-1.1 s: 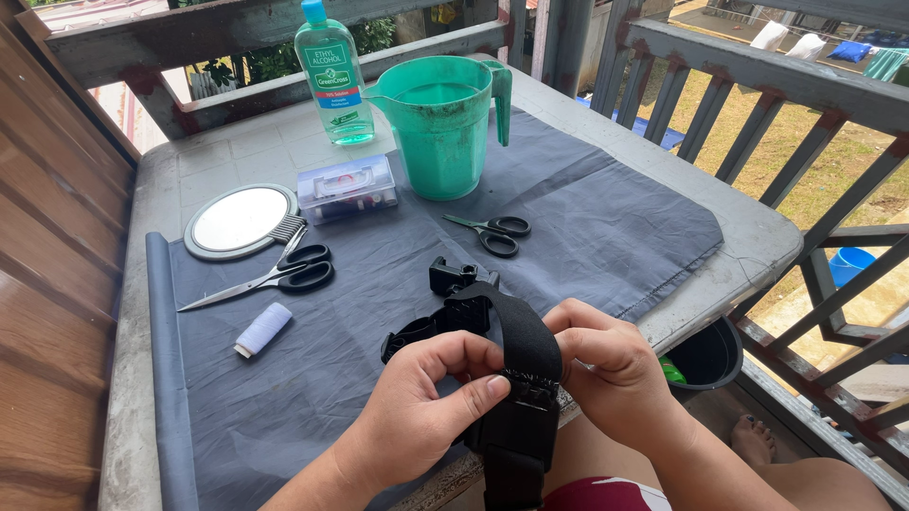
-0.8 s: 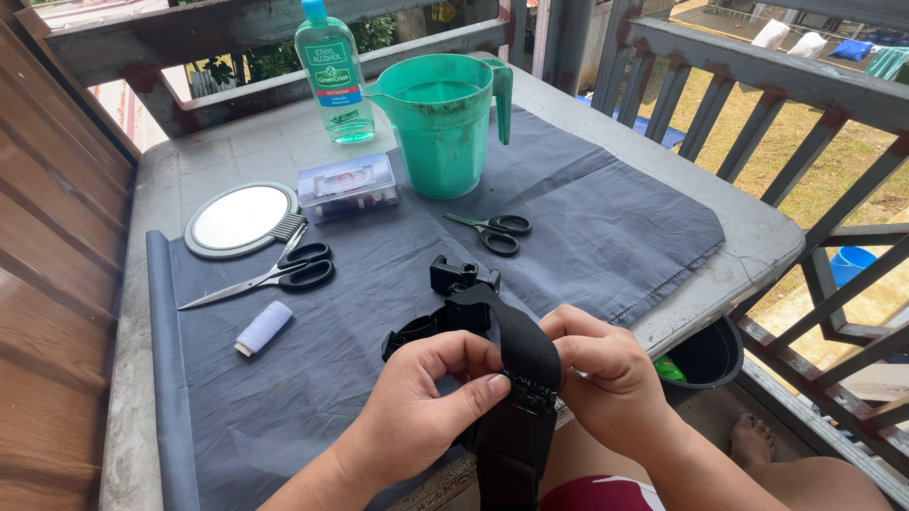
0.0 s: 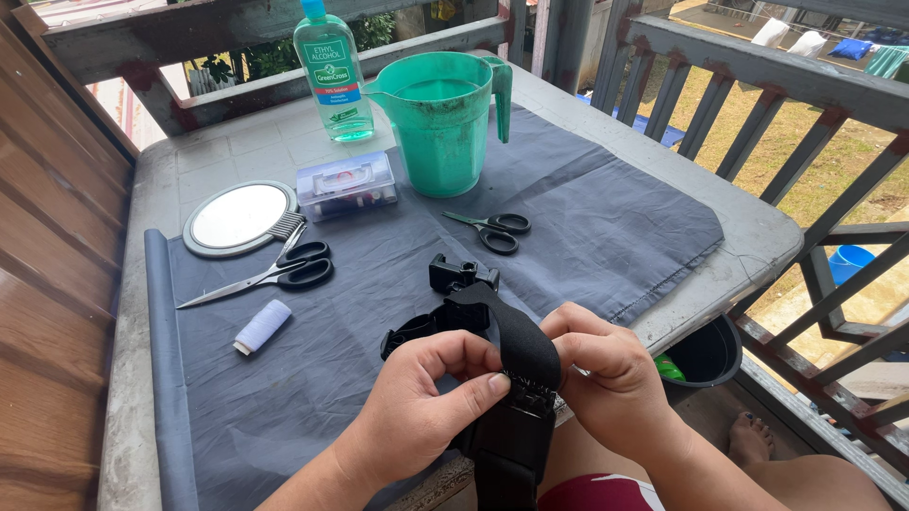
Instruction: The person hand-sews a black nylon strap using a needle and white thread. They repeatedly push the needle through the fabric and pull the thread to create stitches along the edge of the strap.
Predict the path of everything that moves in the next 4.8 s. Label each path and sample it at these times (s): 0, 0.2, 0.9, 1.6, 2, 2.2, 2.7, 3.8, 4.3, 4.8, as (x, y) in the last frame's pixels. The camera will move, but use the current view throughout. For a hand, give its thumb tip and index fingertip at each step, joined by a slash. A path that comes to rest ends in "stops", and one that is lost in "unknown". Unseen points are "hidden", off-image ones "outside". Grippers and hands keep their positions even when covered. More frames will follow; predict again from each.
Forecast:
black nylon strap with buckles: (517, 383) (514, 383) (512, 380) (513, 380) (505, 371) (504, 371) (496, 365) (498, 364) (499, 365) (505, 371)
sewing needle with white thread: hidden hidden hidden hidden (505, 379) (510, 391) (648, 350) (511, 363) stops
left hand: (504, 386)/(508, 380) (503, 385)/(506, 381) (500, 381)/(502, 374) (504, 382)/(503, 374) (494, 372)/(491, 365) (496, 370)/(492, 365) (484, 358)/(479, 355) (495, 365)/(488, 355) (495, 363)/(488, 357) (498, 374)/(497, 364)
right hand: (537, 377)/(531, 375) (530, 383)/(524, 381) (540, 383)/(547, 383) (534, 381)/(532, 373) (554, 358)/(556, 348) (519, 388)/(520, 378) (637, 357)/(641, 357) (528, 381)/(535, 377) (530, 386)/(535, 381) (524, 389)/(530, 383)

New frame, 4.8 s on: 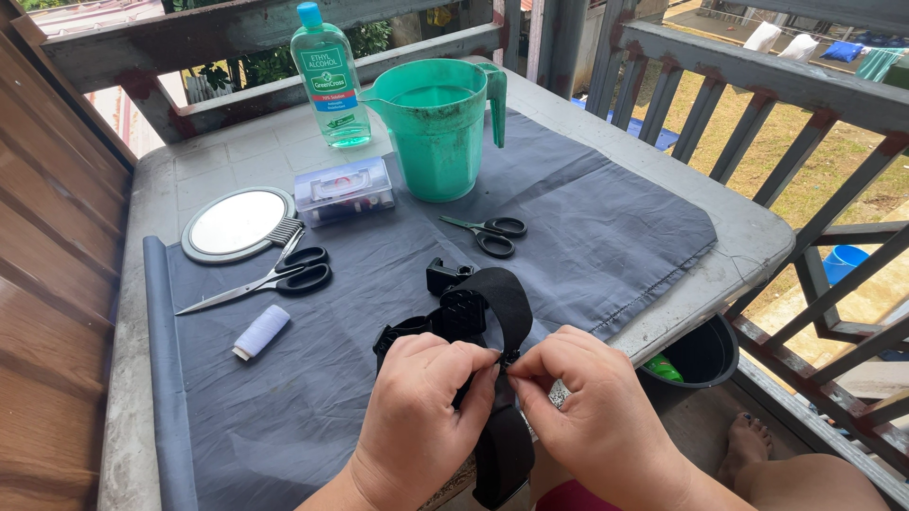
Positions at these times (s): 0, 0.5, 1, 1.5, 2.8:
black nylon strap with buckles: (498, 369) (494, 364) (496, 368) (492, 379) (436, 374)
sewing needle with white thread: (507, 368) (498, 367) (480, 370) (465, 373) (544, 233)
left hand: (491, 373)/(491, 362) (486, 359)/(481, 350) (492, 362)/(488, 350) (486, 369)/(491, 353) (389, 306)/(472, 346)
right hand: (518, 388)/(523, 381) (509, 393)/(520, 371) (504, 385)/(512, 365) (505, 388)/(499, 359) (557, 218)/(548, 226)

